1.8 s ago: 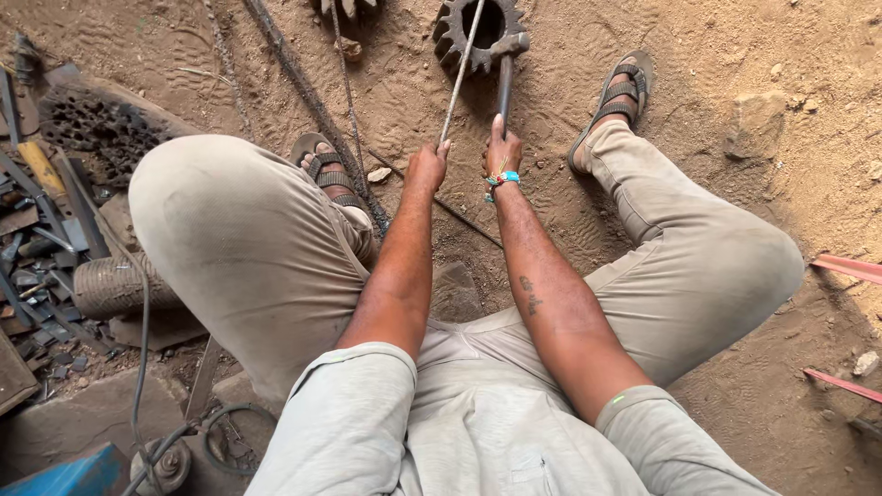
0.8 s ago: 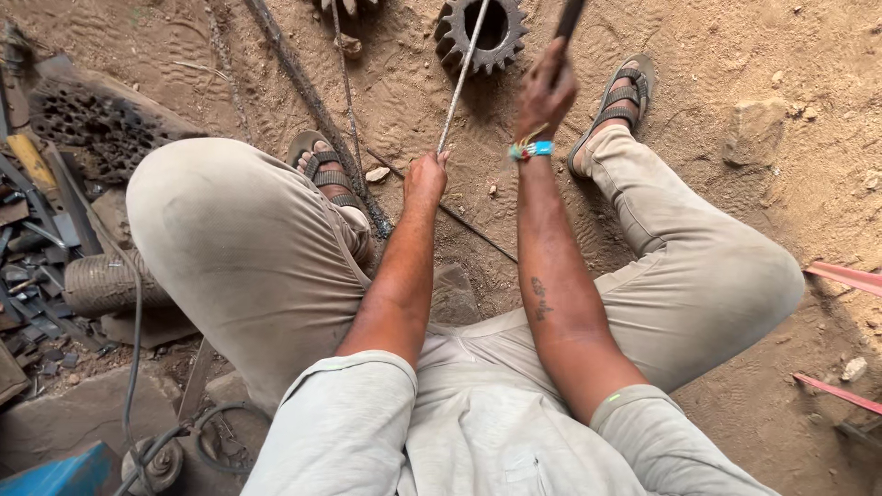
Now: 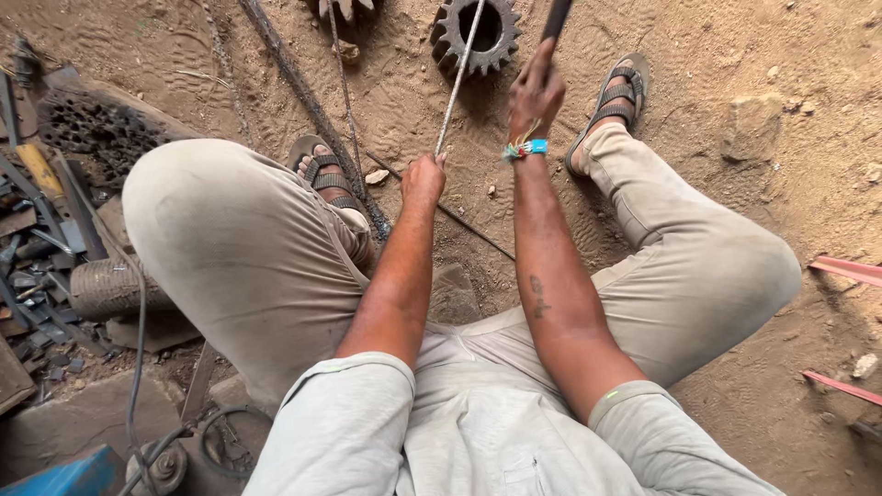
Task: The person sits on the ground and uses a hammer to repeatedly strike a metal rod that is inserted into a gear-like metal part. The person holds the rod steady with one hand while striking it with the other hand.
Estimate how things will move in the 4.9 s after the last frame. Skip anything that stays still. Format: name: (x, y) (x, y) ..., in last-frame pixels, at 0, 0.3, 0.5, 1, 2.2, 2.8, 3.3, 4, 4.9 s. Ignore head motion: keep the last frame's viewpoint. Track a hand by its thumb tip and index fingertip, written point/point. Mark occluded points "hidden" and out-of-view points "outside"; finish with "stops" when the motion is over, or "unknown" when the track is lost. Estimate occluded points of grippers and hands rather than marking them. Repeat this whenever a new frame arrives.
ribbed metal rod: (462, 72) (460, 81) (494, 140) (532, 60) (474, 101) (468, 100) (467, 102) (462, 105) (469, 100)
metal-handled hammer: (557, 19) (549, 28) (484, 64) (502, 9) (529, 78) (523, 80) (546, 71) (538, 74) (513, 92)
left hand: (446, 149)/(439, 158) (445, 152)/(436, 161) (450, 167)/(440, 169) (472, 145)/(457, 151) (453, 153)/(448, 168) (446, 145)/(435, 168) (444, 152)/(437, 172) (443, 156)/(431, 176) (448, 154)/(437, 171)
right hand: (560, 20)/(529, 58) (547, 21)/(515, 31) (480, 67)/(481, 114) (497, 33)/(477, 74) (526, 79)/(508, 110) (512, 84)/(502, 126) (539, 49)/(522, 81) (537, 40)/(517, 72) (512, 95)/(497, 138)

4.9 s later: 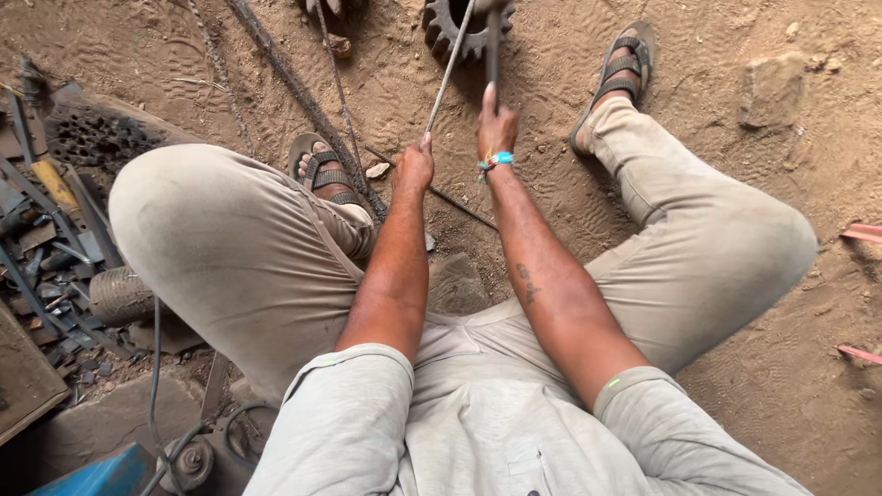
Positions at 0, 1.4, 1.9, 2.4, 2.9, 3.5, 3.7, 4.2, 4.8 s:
ribbed metal rod: (451, 62) (468, 56) (493, 42) (475, 70) (453, 81) (441, 76) (442, 78) (438, 74) (461, 74)
metal-handled hammer: (493, 50) (504, 68) (509, 58) (503, 73) (502, 59) (524, 50) (546, 33) (492, 60) (488, 73)
left hand: (432, 121)/(424, 141) (474, 61)/(484, 84) (501, 35)/(525, 48) (476, 85)/(502, 109) (450, 124)/(441, 143) (440, 119)/(438, 141) (439, 127)/(438, 148) (439, 128)/(432, 147) (474, 78)/(476, 116)
right hand: (492, 53)/(480, 101) (499, 68)/(482, 116) (503, 85)/(477, 113) (493, 88)/(473, 105) (499, 36)/(487, 83) (514, 46)/(499, 94) outside/(521, 40) (486, 38)/(498, 72) (475, 70)/(464, 110)

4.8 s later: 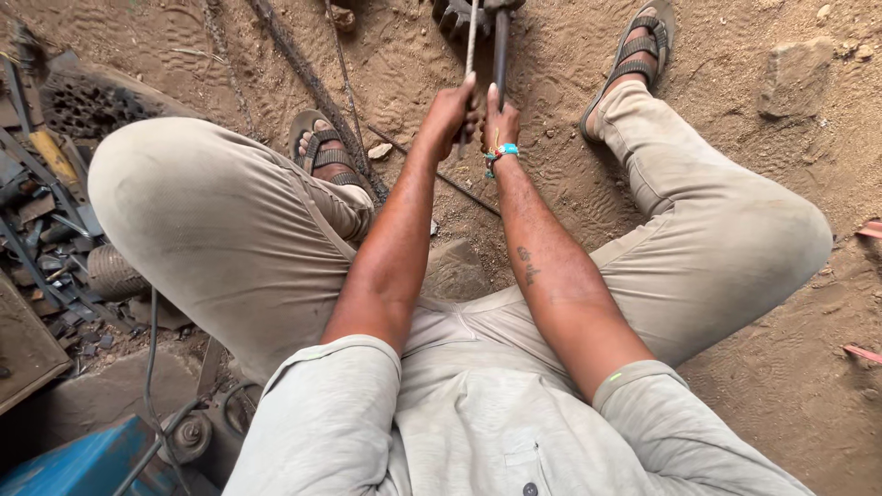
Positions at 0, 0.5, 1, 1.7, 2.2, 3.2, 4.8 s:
ribbed metal rod: (471, 48) (476, 45) (460, 46) (459, 55) (454, 60) stops
metal-handled hammer: (500, 48) (507, 50) (500, 54) (496, 60) (495, 63) (533, 31) (523, 21)
left hand: (484, 53)/(485, 94) (489, 55)/(495, 87) (464, 79)/(470, 98) (460, 87)/(469, 104) (456, 90)/(449, 93) (449, 78)/(450, 83) (448, 89)/(445, 102)
right hand: (486, 45)/(474, 88) (498, 54)/(472, 88) (491, 54)/(473, 92) (486, 60)/(466, 83) (479, 66)/(465, 85) outside outside

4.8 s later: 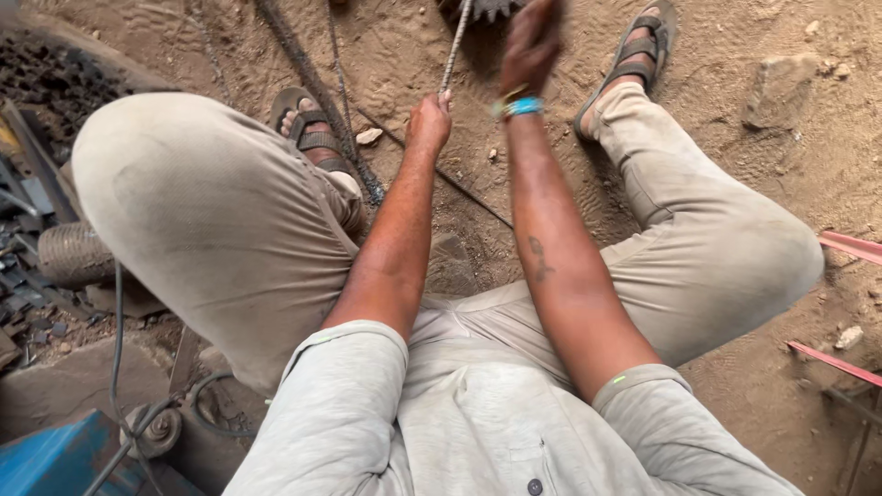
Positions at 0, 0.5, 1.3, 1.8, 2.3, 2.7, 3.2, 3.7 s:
ribbed metal rod: (456, 41) (461, 36) (516, 30) (528, 33) (535, 39) (512, 46) (464, 50) (456, 59)
metal-handled hammer: (546, 14) (508, 26) (530, 29) (530, 32) (529, 35) (529, 38) (516, 59) (512, 62)
left hand: (452, 76)/(446, 88) (463, 77)/(458, 92) outside/(545, 24) outside/(557, 4) outside/(564, 10) (540, 20)/(544, 38) (479, 65)/(472, 76) (466, 70)/(451, 73)
right hand: outside (510, 16)/(488, 66) (520, 51)/(492, 82) (527, 55)/(493, 81) (526, 60)/(493, 79) (521, 66)/(488, 84) (522, 47)/(487, 88) (519, 48)/(484, 87)

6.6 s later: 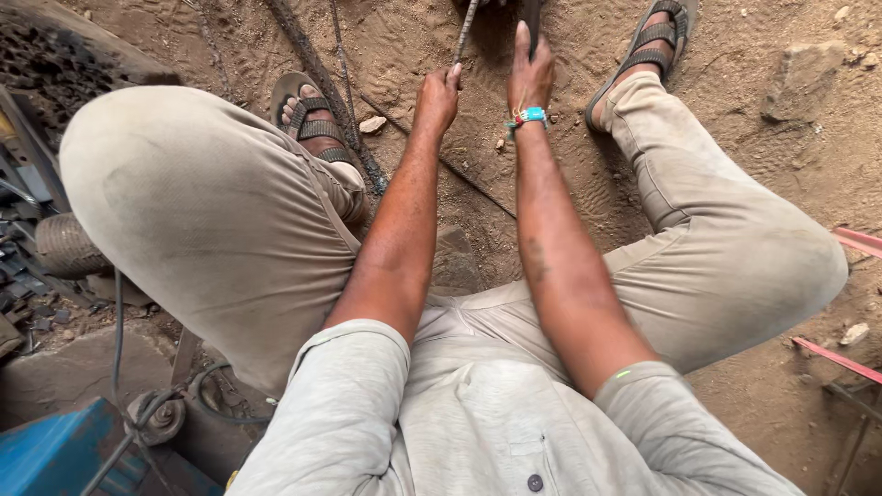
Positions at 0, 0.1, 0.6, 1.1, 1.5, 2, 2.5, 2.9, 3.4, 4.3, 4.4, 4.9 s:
ribbed metal rod: (466, 28) (463, 34) (462, 33) (465, 34) (469, 31) outside outside outside outside outside outside outside
metal-handled hammer: (532, 17) (528, 21) (522, 27) (529, 29) (535, 31) (538, 8) outside outside outside outside outside outside
left hand: (463, 46)/(469, 63) (466, 54)/(469, 71) (468, 52)/(467, 61) (472, 31)/(467, 31) (483, 36)/(475, 58) (520, 56)/(510, 67) (492, 110)/(485, 99) outside outside (497, 42)/(490, 2) (481, 54)/(477, 40) (473, 42)/(474, 59)
right hand: outside/(509, 5) outside/(503, 24) outside/(504, 41) unknown

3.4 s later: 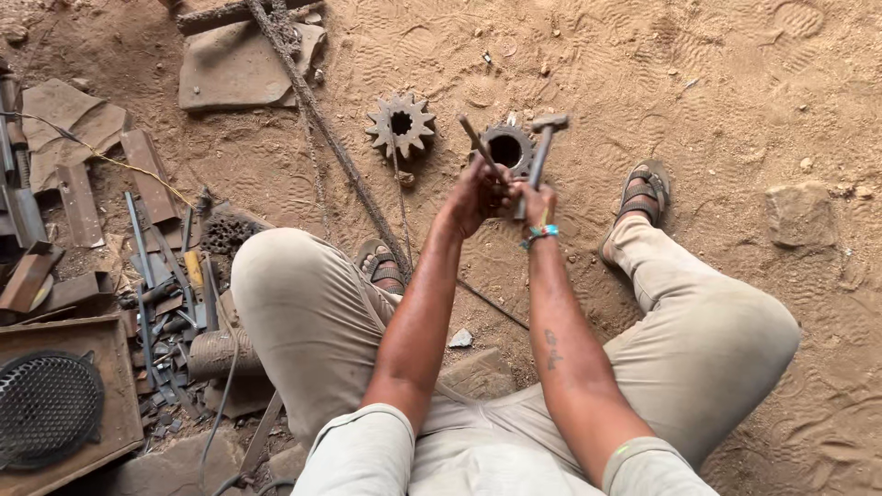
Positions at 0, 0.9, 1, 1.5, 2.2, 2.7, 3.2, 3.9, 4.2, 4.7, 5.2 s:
ribbed metal rod: (482, 152) (511, 184) (508, 189) (507, 186) (489, 190) (486, 195) (488, 206) (484, 206) (486, 207) (501, 203) (485, 208)
metal-handled hammer: (539, 157) (554, 179) (546, 182) (539, 180) (506, 190) (508, 189) (547, 167) (555, 172) (594, 155) (560, 166) (583, 159)
left hand: (485, 146)/(510, 181) (507, 220)/(502, 198) (498, 229)/(497, 222) (491, 222)/(495, 233) (484, 223)/(491, 235) (483, 222)/(491, 242) (482, 234)/(478, 246) (477, 246)/(477, 258) (477, 248)/(477, 261) (487, 243)/(488, 257) (476, 231)/(485, 261)
right hand: (515, 171)/(512, 172) (531, 174)/(527, 181) (522, 182)/(516, 187) (516, 187)/(515, 190) (486, 208)/(495, 213) (496, 189)/(492, 207) (530, 145)/(533, 138) (538, 165)/(534, 192) (588, 132)/(561, 147) (557, 157)/(541, 193) (571, 157)/(541, 174)

